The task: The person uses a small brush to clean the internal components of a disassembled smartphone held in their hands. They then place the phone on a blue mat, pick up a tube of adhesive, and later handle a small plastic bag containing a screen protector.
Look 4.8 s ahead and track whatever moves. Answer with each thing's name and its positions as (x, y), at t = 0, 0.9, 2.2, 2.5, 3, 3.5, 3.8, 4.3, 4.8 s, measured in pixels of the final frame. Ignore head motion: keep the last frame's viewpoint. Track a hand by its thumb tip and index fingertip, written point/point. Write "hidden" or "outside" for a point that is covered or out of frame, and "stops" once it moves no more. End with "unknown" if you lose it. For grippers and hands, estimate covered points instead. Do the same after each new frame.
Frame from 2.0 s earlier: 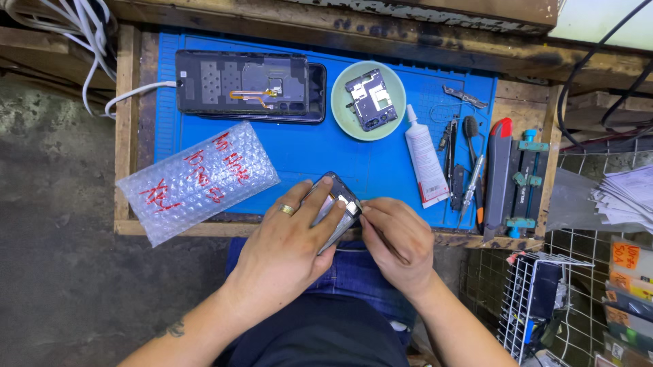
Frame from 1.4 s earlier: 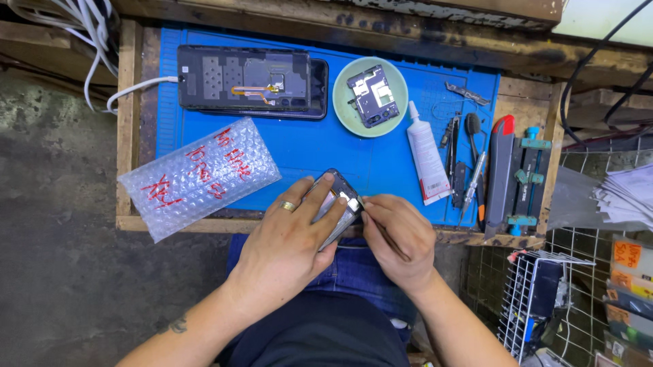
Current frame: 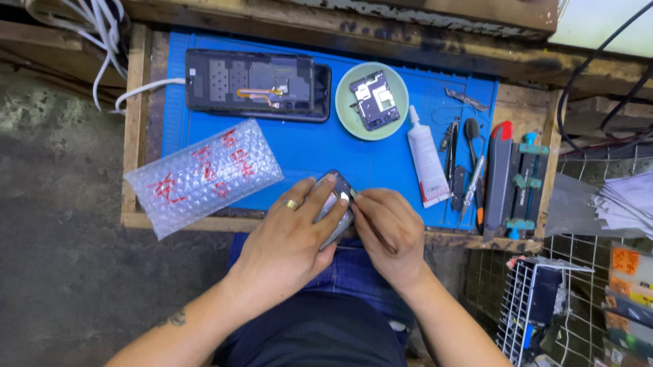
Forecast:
small wooden-handled brush: (372, 224) (377, 226) (386, 250) (385, 252) (382, 251) (379, 249) (377, 247) (376, 242) (375, 235)
left hand: (329, 250)/(344, 200) (331, 248)/(341, 199) (317, 255)/(345, 215) (317, 255)/(346, 216) (318, 254)/(345, 216) (316, 251)/(345, 209) stops
right hand: (354, 205)/(357, 199) (359, 208)/(362, 201) (368, 232)/(375, 229) (364, 233)/(374, 230) (363, 228)/(372, 228) (360, 227)/(368, 227) (360, 224)/(367, 225) (360, 223)/(365, 221) (361, 221)/(364, 215)

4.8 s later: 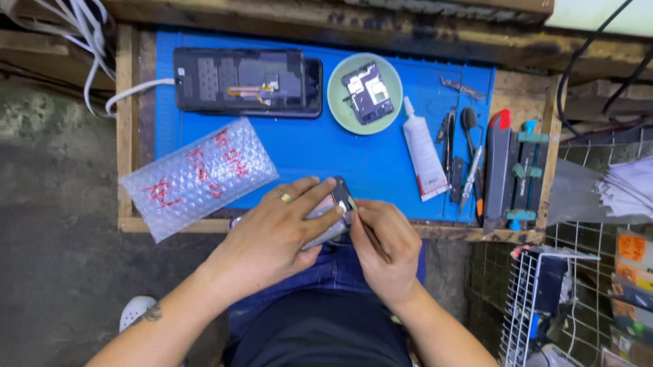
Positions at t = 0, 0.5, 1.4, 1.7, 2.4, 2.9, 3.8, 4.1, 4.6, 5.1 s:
small wooden-handled brush: (369, 231) (367, 228) (365, 229) (365, 225) (363, 229) (363, 225) (364, 223) (359, 216) (383, 249) (376, 253)
right hand: (355, 218)/(358, 212) (351, 208)/(355, 208) (349, 211)/(353, 207) (349, 209)/(354, 204) (348, 207)/(352, 204) (349, 204)/(354, 201) (350, 203)/(354, 201) (346, 199)/(349, 195) (367, 233)/(374, 226) (361, 234)/(365, 228)

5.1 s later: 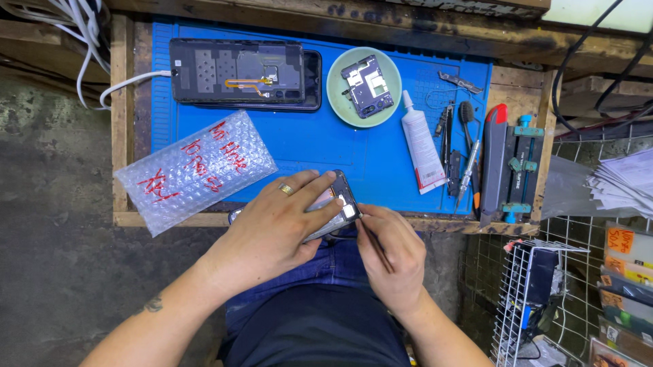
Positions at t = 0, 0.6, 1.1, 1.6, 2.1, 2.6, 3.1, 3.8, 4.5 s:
small wooden-handled brush: (374, 243) (364, 235) (364, 234) (364, 233) (361, 227) (365, 230) (362, 229) (383, 239) (379, 231)
right hand: (359, 224)/(363, 218) (353, 215)/(357, 209) (354, 215)/(357, 206) (352, 215)/(354, 205) (351, 212)/(353, 201) (353, 214)/(355, 203) (351, 212)/(354, 201) (365, 220)/(371, 214) (358, 211)/(364, 209)

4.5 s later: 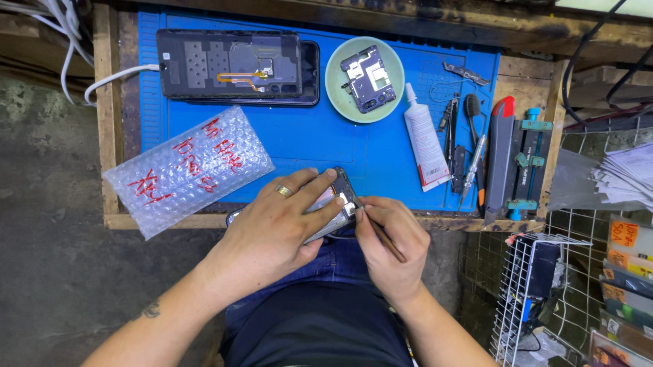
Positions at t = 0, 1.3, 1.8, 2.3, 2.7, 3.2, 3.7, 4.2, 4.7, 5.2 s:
small wooden-handled brush: (381, 232) (371, 217) (371, 216) (369, 214) (364, 213) (376, 204) (367, 211) (364, 199) (365, 200) (363, 205)
right hand: (359, 212)/(365, 210) (356, 198)/(360, 198) (353, 195)/(359, 196) (352, 195)/(355, 195) (348, 190)/(352, 190) (355, 189)/(358, 185) (347, 188)/(354, 188) (346, 184)/(350, 182) stops

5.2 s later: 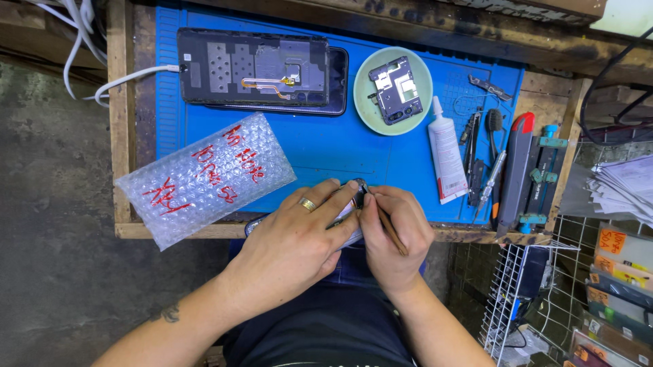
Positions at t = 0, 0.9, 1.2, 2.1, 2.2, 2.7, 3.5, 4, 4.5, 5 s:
disassembled smartphone body: (309, 218) (315, 231) (319, 224) (319, 215) stops
small wooden-handled brush: (385, 221) (420, 246) (409, 249) (395, 241) stops
left hand: (332, 251)/(355, 212) (327, 264)/(362, 231) (350, 259)/(366, 225) (355, 247)/(364, 214) stops
right hand: (368, 197)/(375, 197) (403, 237)/(406, 215) (399, 236)/(408, 221) (380, 223)/(391, 219) (379, 223)/(389, 220) (379, 224)/(389, 219) (378, 227)/(386, 218) stops

